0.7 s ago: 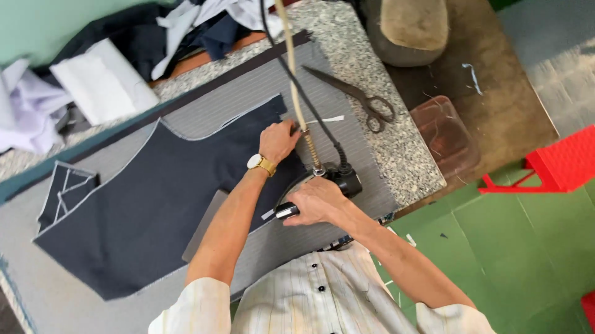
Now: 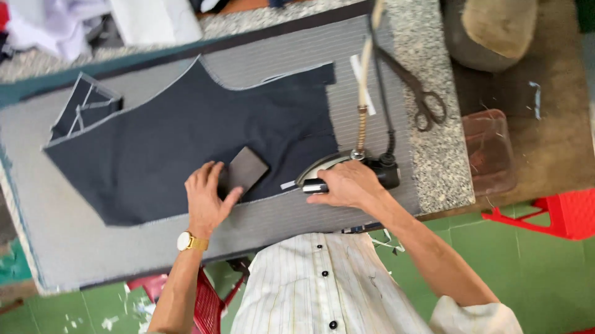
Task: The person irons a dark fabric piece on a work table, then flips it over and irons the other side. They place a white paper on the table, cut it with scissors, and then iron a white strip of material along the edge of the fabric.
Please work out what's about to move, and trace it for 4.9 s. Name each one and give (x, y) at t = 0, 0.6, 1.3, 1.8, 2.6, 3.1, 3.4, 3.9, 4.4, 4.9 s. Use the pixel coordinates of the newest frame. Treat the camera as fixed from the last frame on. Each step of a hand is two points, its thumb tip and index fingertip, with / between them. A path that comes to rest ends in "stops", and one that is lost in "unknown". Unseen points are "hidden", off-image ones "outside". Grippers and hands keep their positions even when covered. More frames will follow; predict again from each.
steam iron with hose: (351, 173) (289, 185) (340, 170) (329, 175) (282, 192) (347, 176) (345, 176) (279, 192) (323, 180) (352, 171)
left hand: (243, 187)/(223, 162) (206, 200)/(187, 173) (207, 196)/(184, 176) stops
right hand: (310, 200)/(329, 188) (252, 226)/(270, 206) (310, 198)/(324, 186) (293, 208)/(312, 192) (246, 222)/(264, 208) (315, 196)/(332, 187) (312, 200)/(330, 188) (243, 223)/(263, 208) (288, 207)/(308, 197) (320, 193)/(337, 182)

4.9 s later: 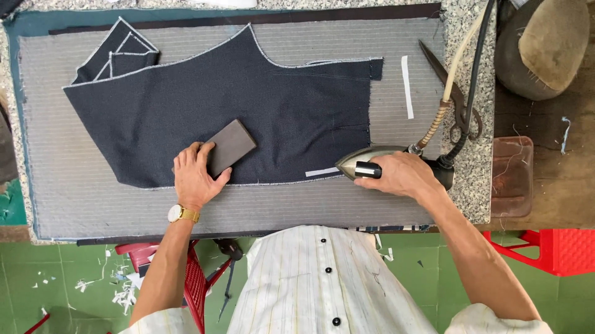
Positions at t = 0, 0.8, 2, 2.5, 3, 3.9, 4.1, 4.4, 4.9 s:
steam iron with hose: (394, 167) (273, 178) (395, 165) (299, 179) (335, 173) (342, 172) (311, 178) (318, 178) (397, 163)
left hand: (232, 170)/(213, 144) (205, 162)/(209, 149) (217, 160)/(210, 151) stops
right hand: (358, 183)/(374, 176) (230, 196)/(252, 186) (361, 185)/(376, 178) (258, 210)/(278, 195) (297, 201)/(317, 193) (300, 199)/(322, 187) (270, 213)/(289, 196) (279, 210)/(298, 195) (360, 183)/(379, 179)

